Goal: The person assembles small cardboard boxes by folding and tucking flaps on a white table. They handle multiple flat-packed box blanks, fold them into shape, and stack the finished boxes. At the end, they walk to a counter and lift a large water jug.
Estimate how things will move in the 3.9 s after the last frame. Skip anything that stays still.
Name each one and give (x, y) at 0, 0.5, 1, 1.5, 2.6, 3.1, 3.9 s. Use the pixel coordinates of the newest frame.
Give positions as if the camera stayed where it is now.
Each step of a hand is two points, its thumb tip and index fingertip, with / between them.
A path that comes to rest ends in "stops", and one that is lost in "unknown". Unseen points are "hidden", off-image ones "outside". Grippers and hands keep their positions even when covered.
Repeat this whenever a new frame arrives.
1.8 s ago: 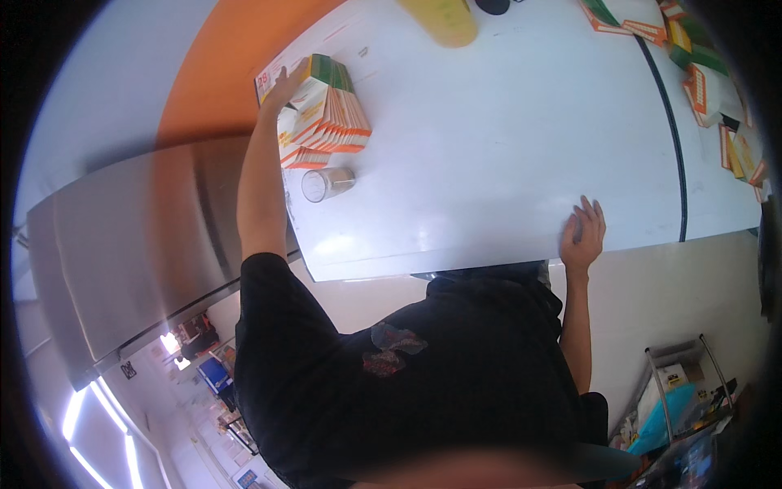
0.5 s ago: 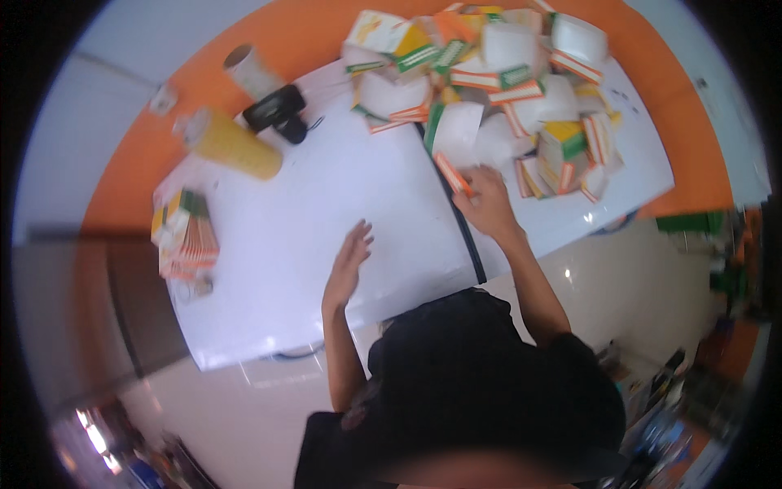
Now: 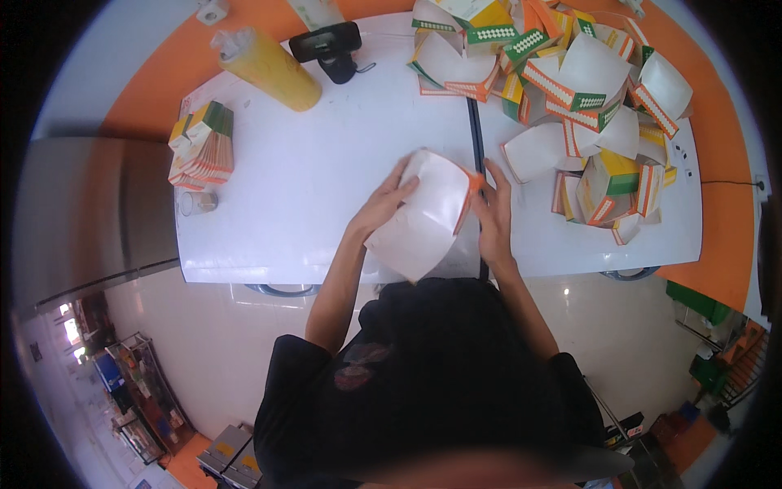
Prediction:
printed cardboard food box: (423, 214) (431, 222) (445, 240) (454, 221) (433, 180) (430, 191) (437, 192)
left hand: (418, 180)/(420, 166) (401, 171)/(411, 180) (403, 168)/(405, 192) (423, 180)/(427, 205) (438, 219)/(416, 180) (453, 208)/(425, 177) (467, 174)/(455, 158)
right hand: (480, 194)/(478, 170) (453, 164)/(437, 179) (442, 165)/(454, 188) (471, 145)/(473, 169) (465, 133)/(449, 140) (435, 146)/(428, 145) (453, 133)/(453, 139)

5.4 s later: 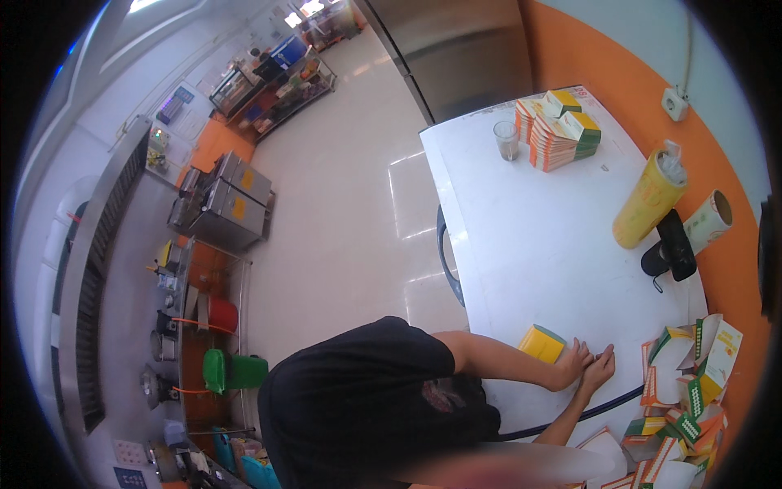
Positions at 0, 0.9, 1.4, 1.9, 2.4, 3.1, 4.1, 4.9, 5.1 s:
printed cardboard food box: (550, 350) (557, 356) (563, 359) (551, 349) (570, 355) (561, 344) stops
printed cardboard food box: (669, 474) (669, 474) (669, 474) (669, 474) (669, 474) (559, 403) (538, 424) (530, 426) (535, 429)
left hand: (571, 373)/(589, 356) (562, 385)/(589, 374) (567, 396)/(579, 387) (569, 377)/(581, 372) (576, 358)/(600, 334) (565, 395)/(598, 354) (590, 400)/(589, 401) (575, 405)/(559, 399) (573, 416)/(562, 410)
right hand: (611, 346)/(600, 354) (556, 398)/(574, 398) (561, 402)/(577, 397) (476, 465)/(480, 458) (625, 486)/(650, 488) (570, 414)/(610, 394) (608, 439)/(598, 423) (600, 448)/(602, 426) (605, 462)/(609, 435)

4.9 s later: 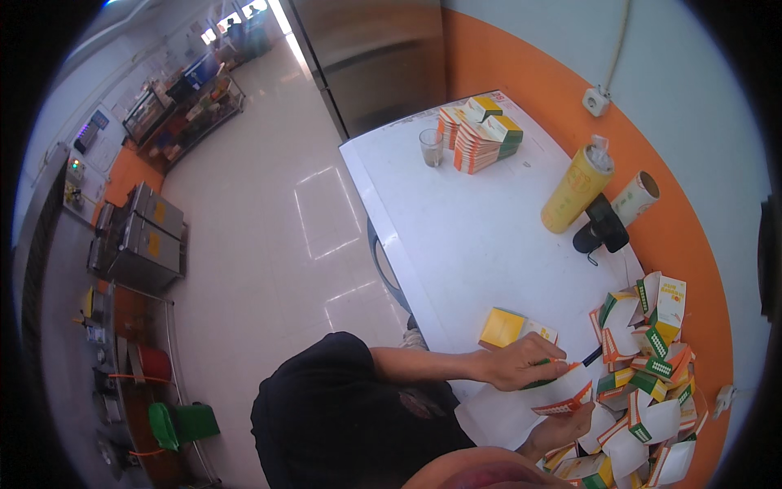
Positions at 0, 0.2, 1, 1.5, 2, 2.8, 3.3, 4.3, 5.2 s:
printed cardboard food box: (523, 405) (528, 406) (547, 383) (543, 392) (526, 336) (535, 327) (548, 324) stops
printed cardboard food box: (587, 416) (587, 416) (587, 416) (587, 416) (587, 416) (582, 415) (525, 394) (475, 344) (498, 328)
left hand: (564, 373)/(543, 373) (564, 383)/(547, 382) (547, 373)/(533, 367) (508, 402)/(543, 367) (496, 360)/(526, 328) (525, 341)/(541, 312) (517, 398)/(548, 369) (525, 313)/(523, 318) (511, 302)/(493, 310)
right hand: (591, 404)/(583, 387) (600, 414)/(592, 392) (580, 393)/(564, 395) (562, 388)/(560, 370) (550, 332)/(550, 327) (554, 403)/(561, 401) (559, 389)/(552, 387) (538, 340)/(530, 344) (544, 339)/(529, 338)

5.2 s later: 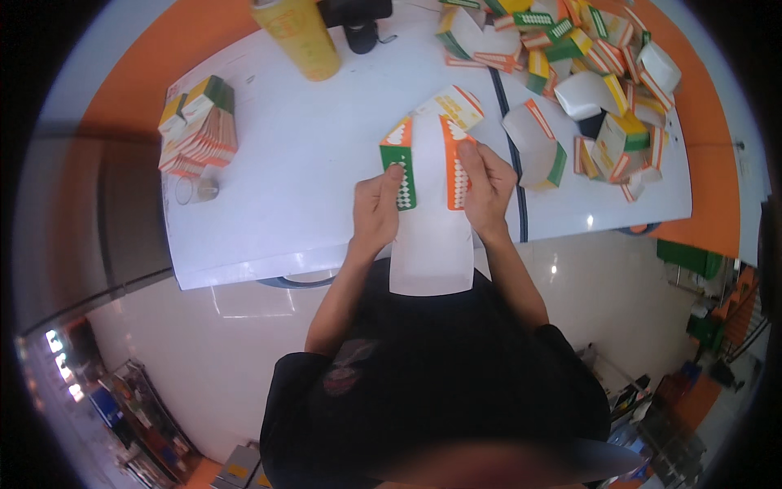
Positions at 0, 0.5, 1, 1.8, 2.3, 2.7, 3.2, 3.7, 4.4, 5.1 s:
printed cardboard food box: (430, 205) (437, 197) (458, 175) (446, 115) (431, 130) (401, 114) (391, 126) stops
printed cardboard food box: (534, 144) (534, 144) (534, 144) (534, 144) (534, 144) (525, 149) (448, 212) (455, 208) (448, 196) (459, 182)
left hand: (400, 165)/(401, 187) (414, 182)/(412, 198) (431, 207)/(449, 186) (448, 158)/(433, 111) (429, 164)/(412, 131) (410, 145)/(377, 108) (393, 152)/(428, 162) (446, 167)/(439, 166) (425, 184)/(425, 201) (450, 241)/(432, 163)
right hand: (467, 144)/(454, 159) (470, 152)/(457, 163) (480, 162)/(466, 164) (458, 108)/(485, 89) (499, 128)/(517, 114) (538, 172)/(547, 153) (508, 160)/(464, 146) (475, 148)/(473, 145) (488, 145)/(485, 166) (471, 129)/(447, 136)

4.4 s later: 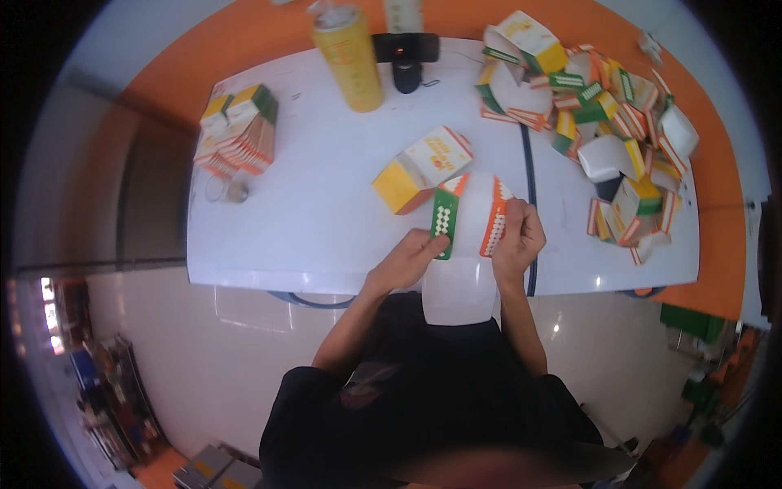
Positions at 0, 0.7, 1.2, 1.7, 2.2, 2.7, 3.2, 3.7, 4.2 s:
printed cardboard food box: (464, 244) (477, 233) (425, 158) (455, 161) (444, 183) (414, 176) (410, 170) stops
printed cardboard food box: (634, 210) (634, 210) (634, 210) (634, 210) (634, 210) (633, 201) (543, 186) (417, 263) (394, 254)
printed cardboard food box: (660, 220) (660, 220) (660, 220) (660, 220) (660, 220) (660, 220) (576, 250) (624, 287) (619, 287)
left hand: (446, 230)/(442, 246) (460, 287)/(454, 212) (422, 210)/(410, 160) (457, 203)/(442, 165) (446, 215)/(433, 185) (403, 205)/(399, 158) (421, 193)/(441, 189) (433, 221)/(441, 210) (375, 212)/(396, 210)
right hand: (509, 202)/(503, 221) (495, 185)/(472, 188) (464, 109)/(439, 118) (466, 148)/(490, 134) (477, 163)/(496, 149) (621, 217)/(648, 219) (559, 253)/(560, 232) (632, 286)/(646, 301) (600, 299)/(605, 296)

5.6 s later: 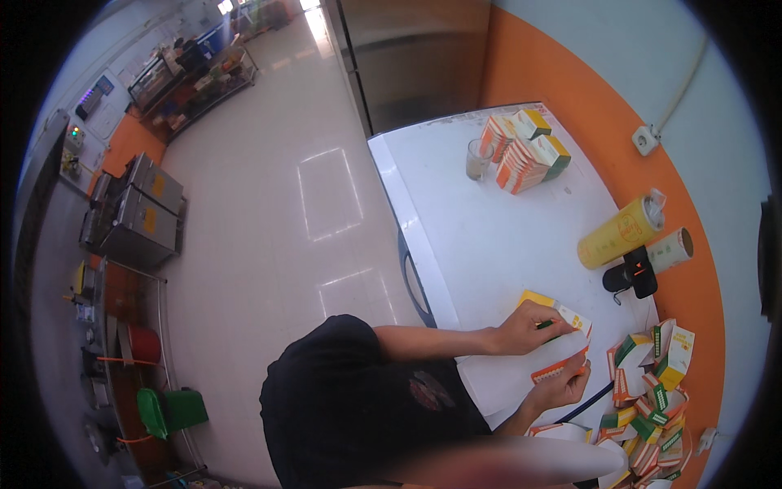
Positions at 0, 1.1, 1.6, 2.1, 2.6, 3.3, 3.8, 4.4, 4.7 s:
printed cardboard food box: (523, 373) (541, 373) (544, 371) (543, 374) (558, 323) (555, 349) (523, 356) stops
left hand: (568, 328)/(566, 333) (562, 341)/(549, 343) (542, 350)/(533, 349) (523, 367)/(526, 381) (515, 332)/(547, 313) (531, 365)/(555, 346) (504, 377)/(535, 357) (507, 376)/(531, 360) (502, 385)/(530, 368)
right hand: (583, 358)/(571, 355) (575, 377)/(564, 372) (559, 375)/(549, 377) (559, 380)/(557, 372) (590, 359)/(583, 333) (565, 358)/(590, 363) (555, 341)/(573, 340) (559, 347)/(578, 350) (548, 355)/(561, 348)

